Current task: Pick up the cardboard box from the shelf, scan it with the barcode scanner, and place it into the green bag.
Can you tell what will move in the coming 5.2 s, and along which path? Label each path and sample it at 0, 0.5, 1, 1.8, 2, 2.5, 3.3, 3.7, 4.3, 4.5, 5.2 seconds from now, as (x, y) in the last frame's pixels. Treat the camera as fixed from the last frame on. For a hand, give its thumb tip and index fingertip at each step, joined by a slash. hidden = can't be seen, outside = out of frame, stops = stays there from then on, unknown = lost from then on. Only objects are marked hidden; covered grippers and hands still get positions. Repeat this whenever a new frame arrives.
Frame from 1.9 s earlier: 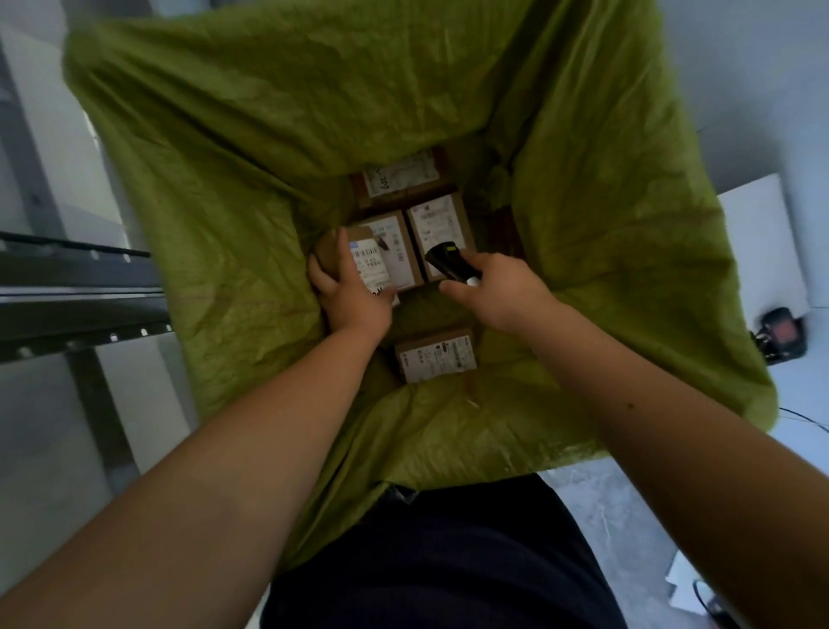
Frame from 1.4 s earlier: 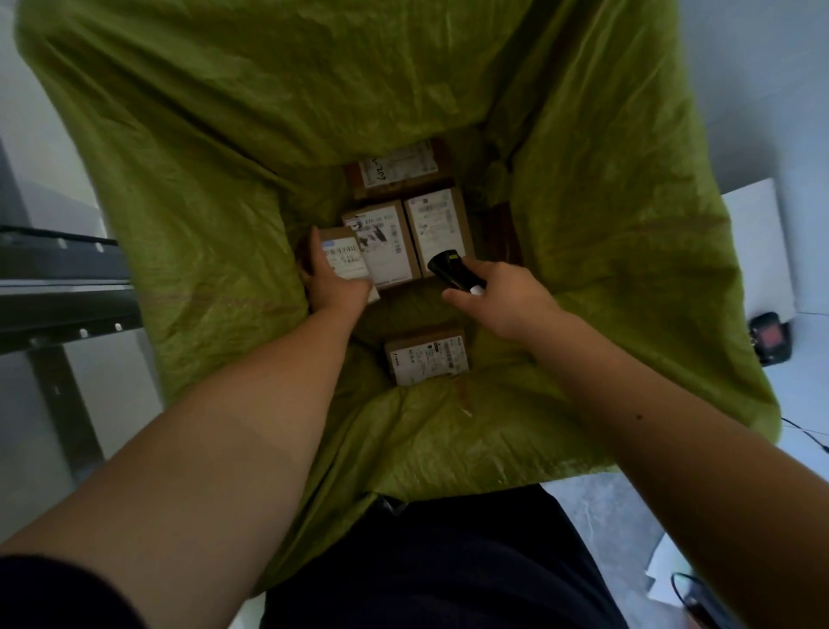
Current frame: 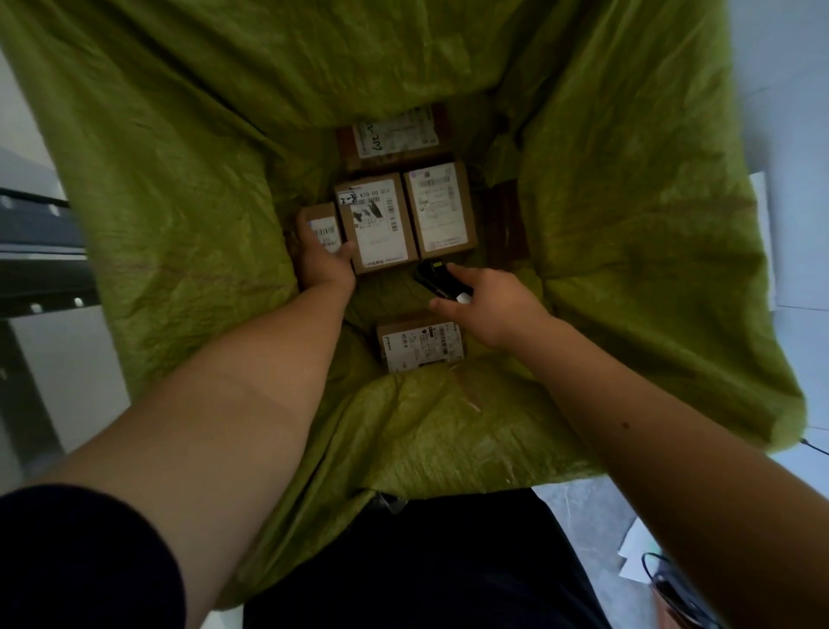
black handheld barcode scanner: (443, 281) (447, 285) (458, 292) (352, 443) outside outside hidden hidden hidden hidden hidden
left hand: (347, 244)/(302, 212) (359, 288)/(323, 238) (382, 309)/(354, 240) (340, 614)/outside outside outside unknown
right hand: (432, 299)/(453, 256) (432, 306)/(460, 262) (446, 319)/(476, 262) (372, 494)/(318, 369) outside outside unknown

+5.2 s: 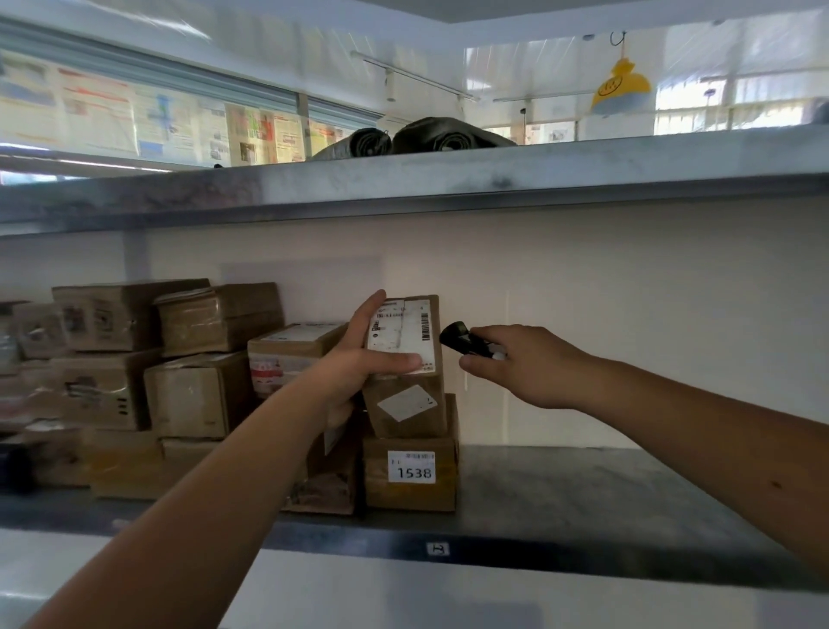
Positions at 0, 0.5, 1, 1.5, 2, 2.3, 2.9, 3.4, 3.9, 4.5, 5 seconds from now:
black handheld barcode scanner: (468, 342) (456, 336) (451, 415) (496, 598) outside outside outside outside outside hidden hidden
tall cardboard box with white diamond sticker: (405, 364) (375, 335) (325, 357) (354, 425) (362, 545) (357, 600) (354, 603) outside outside outside hidden
left hand: (427, 369)/(392, 295) (390, 373)/(356, 277) (349, 409)/(305, 288) (380, 492)/(336, 336) outside/(332, 460) outside/(331, 511) outside/(329, 525) outside/(313, 573) outside unknown
right hand: (461, 357)/(462, 336) (441, 353)/(448, 328) (434, 444)/(442, 374) outside/(488, 503) outside outside outside outside outside unknown

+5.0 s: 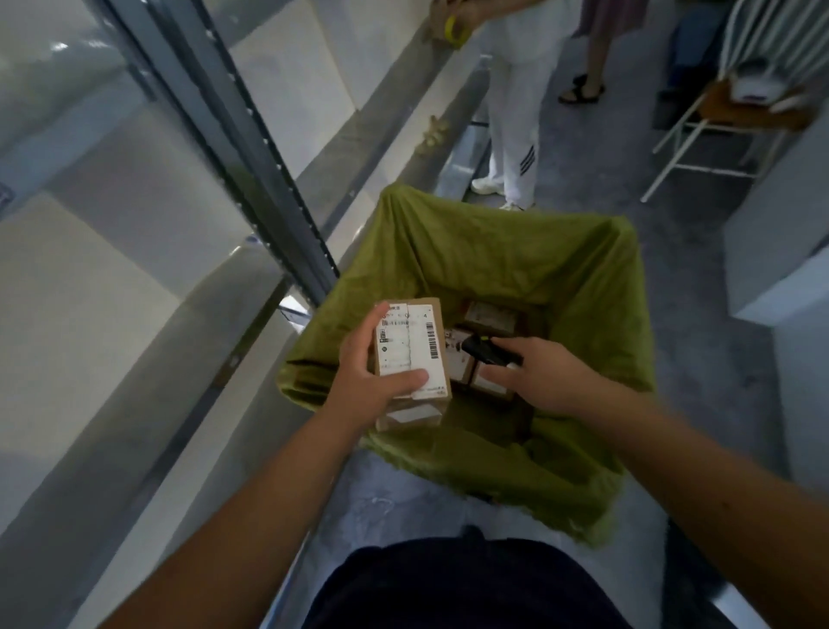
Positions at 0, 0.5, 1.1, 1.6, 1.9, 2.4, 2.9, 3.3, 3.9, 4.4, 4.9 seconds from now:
black handheld barcode scanner: (490, 351) (520, 337) (527, 385) (538, 392) (543, 393) (540, 393) (537, 395) (538, 396) (539, 401) (515, 393) (494, 353)
tall cardboard box with white diamond sticker: (411, 359) (440, 331) (450, 371) (471, 410) (469, 404) (479, 409) (485, 408) (497, 410) stops
left hand: (434, 376)/(388, 306) (445, 336)/(443, 286) (449, 376)/(476, 340) (450, 390)/(479, 389) (451, 385)/(456, 376) (462, 400)/(466, 383) (473, 424)/(477, 383) (482, 425)/(488, 380) (464, 414)/(481, 395) (439, 400)/(453, 366) (419, 345)/(410, 294)
right hand: (480, 365)/(492, 332) (505, 339)/(533, 328) (508, 381)/(531, 396) (522, 386)/(550, 398) (526, 386)/(556, 398) (524, 387)/(557, 396) (520, 388)/(556, 397) (521, 392)/(555, 401) (523, 399)/(561, 404) (503, 404)/(537, 390) (490, 363)/(506, 335)

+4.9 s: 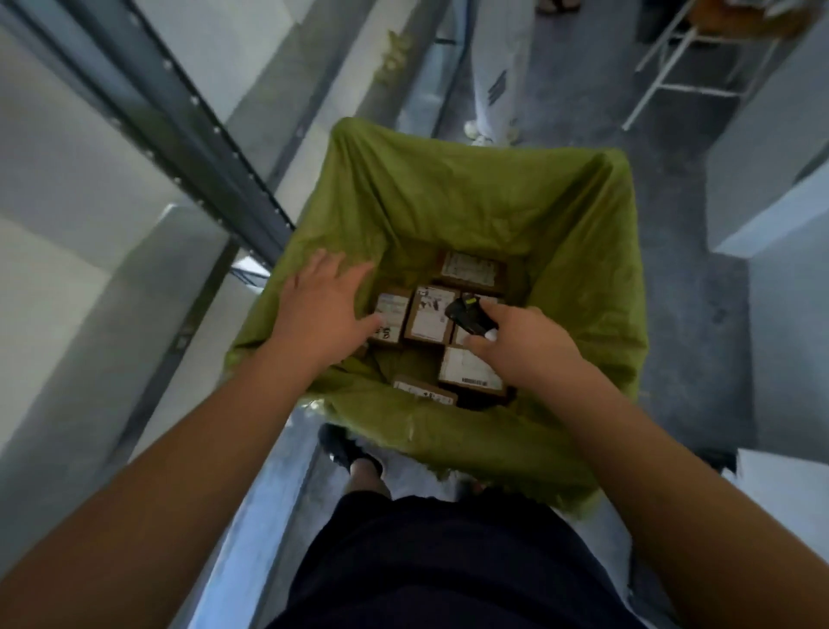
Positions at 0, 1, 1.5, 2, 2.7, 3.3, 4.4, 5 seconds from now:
black handheld barcode scanner: (471, 316) outside hidden hidden hidden hidden hidden outside
left hand: (385, 315)/(370, 256) outside unknown
right hand: (467, 330)/(484, 295) outside unknown

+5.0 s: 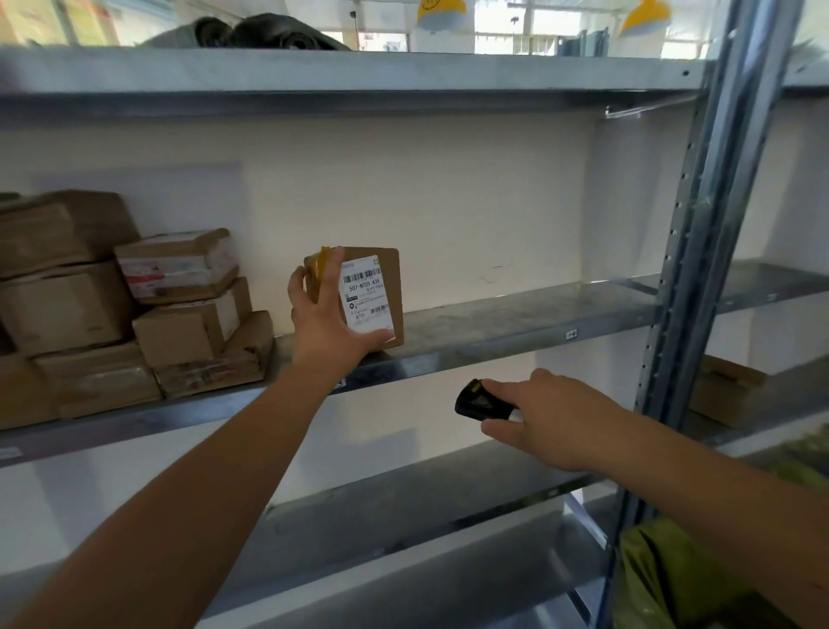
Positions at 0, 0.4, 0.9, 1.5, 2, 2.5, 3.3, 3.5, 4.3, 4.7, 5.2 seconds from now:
black handheld barcode scanner: (484, 403) (496, 483) outside outside outside outside outside outside outside outside outside
cardboard box with 1538 sticker: (359, 298) (389, 363) outside outside (787, 595) (803, 625) outside outside outside stops
left hand: (393, 335)/(339, 249) (426, 411)/(344, 304) outside/(401, 538) outside/(609, 576) outside/(714, 506) outside/(790, 559) outside outside outside outside outside
right hand: (483, 417)/(479, 375) (487, 506)/(488, 446) outside outside outside outside outside outside outside outside outside

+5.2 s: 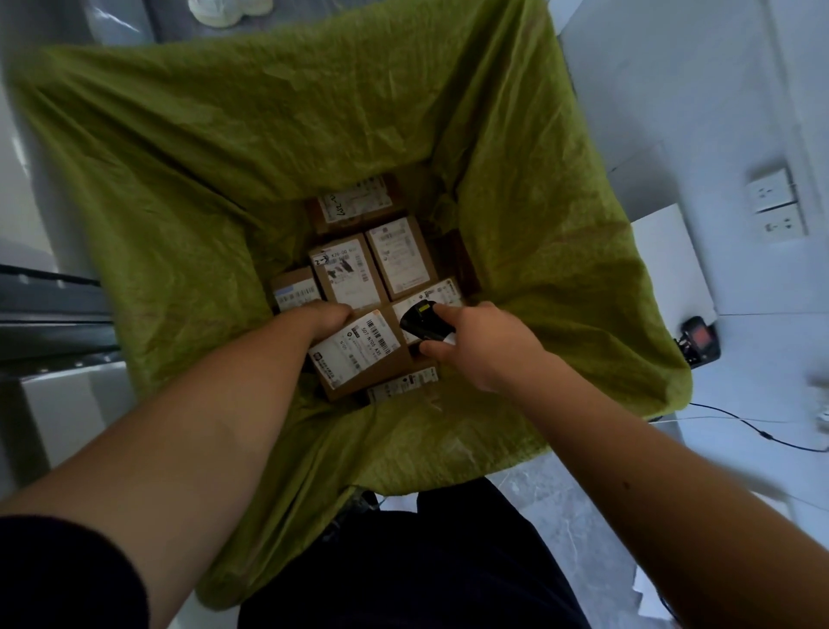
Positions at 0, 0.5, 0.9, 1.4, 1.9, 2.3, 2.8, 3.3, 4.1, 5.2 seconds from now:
black handheld barcode scanner: (427, 322) (424, 324) (428, 324) (434, 318) (442, 318) (442, 318) (450, 317) (442, 306) outside hidden
left hand: (349, 307)/(342, 319) (340, 318)/(331, 328) (339, 291)/(332, 328) (389, 331)/(359, 312) (391, 341)/(359, 300) (379, 370)/(352, 295) (379, 360)/(356, 295) (384, 325)/(348, 261) outside unknown
right hand: (422, 339)/(439, 297) (420, 342)/(435, 302) (423, 343)/(439, 303) (428, 333)/(445, 295) (437, 334)/(453, 298) (438, 334)/(453, 296) (446, 333)/(463, 294) (440, 339)/(453, 277) outside/(226, 619) unknown

